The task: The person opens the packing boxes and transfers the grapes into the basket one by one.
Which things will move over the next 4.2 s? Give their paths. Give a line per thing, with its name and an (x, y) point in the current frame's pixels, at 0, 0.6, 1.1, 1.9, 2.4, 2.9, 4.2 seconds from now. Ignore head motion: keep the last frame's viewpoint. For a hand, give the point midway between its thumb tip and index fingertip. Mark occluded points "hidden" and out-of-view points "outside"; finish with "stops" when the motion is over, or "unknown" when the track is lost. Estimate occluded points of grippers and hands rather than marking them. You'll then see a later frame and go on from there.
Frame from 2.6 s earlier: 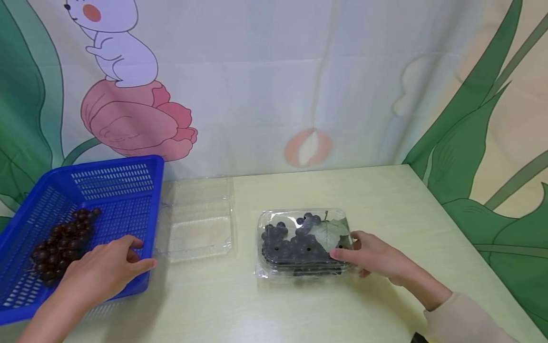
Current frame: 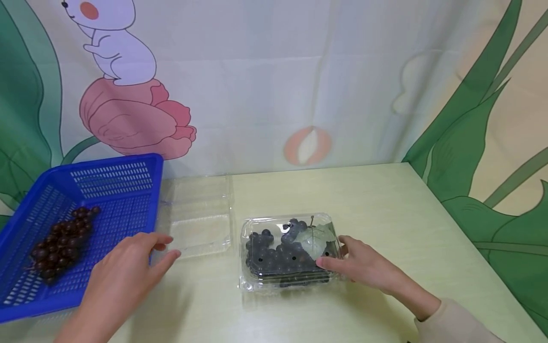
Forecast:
left hand: (182, 241) (217, 254) (229, 264) (239, 270) stops
right hand: (316, 240) (317, 239) (317, 238) (315, 239) (305, 239) (287, 251) (241, 269)

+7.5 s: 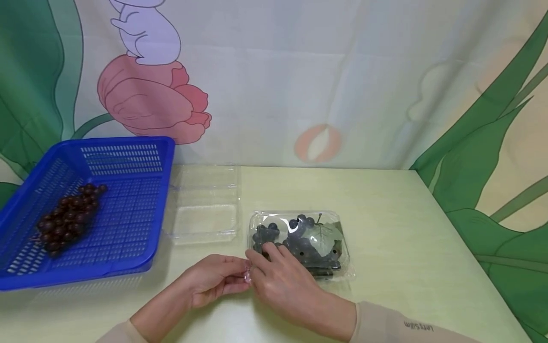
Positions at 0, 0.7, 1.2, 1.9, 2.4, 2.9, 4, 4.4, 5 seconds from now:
right hand: (250, 264) (252, 262) (254, 259) (251, 258) (256, 252) (274, 246) (305, 248) (310, 251) (310, 251)

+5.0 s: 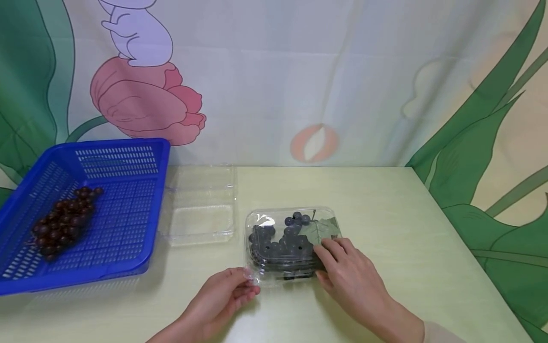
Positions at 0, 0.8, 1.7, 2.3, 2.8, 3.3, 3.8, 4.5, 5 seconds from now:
left hand: (249, 263) (280, 272) (297, 268) (306, 266) (306, 267) (303, 267) stops
right hand: (306, 250) (306, 251) (305, 250) (305, 251) (311, 249) (316, 245) (320, 241) (318, 238) (320, 225)

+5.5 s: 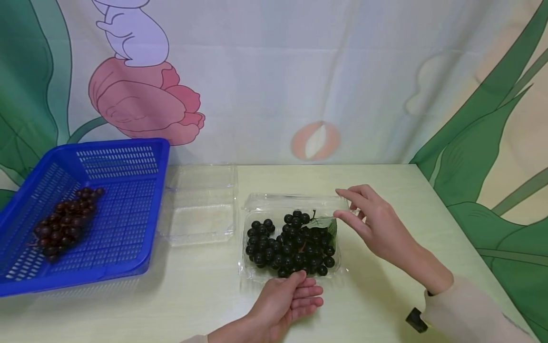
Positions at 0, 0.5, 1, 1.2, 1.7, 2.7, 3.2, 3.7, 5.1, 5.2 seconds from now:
right hand: (324, 200) (326, 184) (325, 182) (324, 185) (320, 194) (322, 215) (321, 223) (324, 236) (325, 243) (325, 243)

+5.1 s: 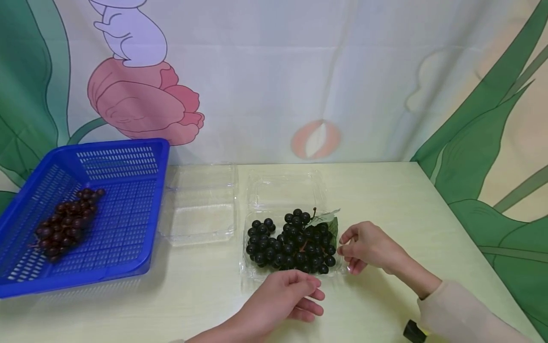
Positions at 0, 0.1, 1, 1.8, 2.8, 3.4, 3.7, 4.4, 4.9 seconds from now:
left hand: (308, 273) (306, 269) (292, 230) (301, 205) (308, 208) (306, 210) (303, 205) (310, 203) (309, 204)

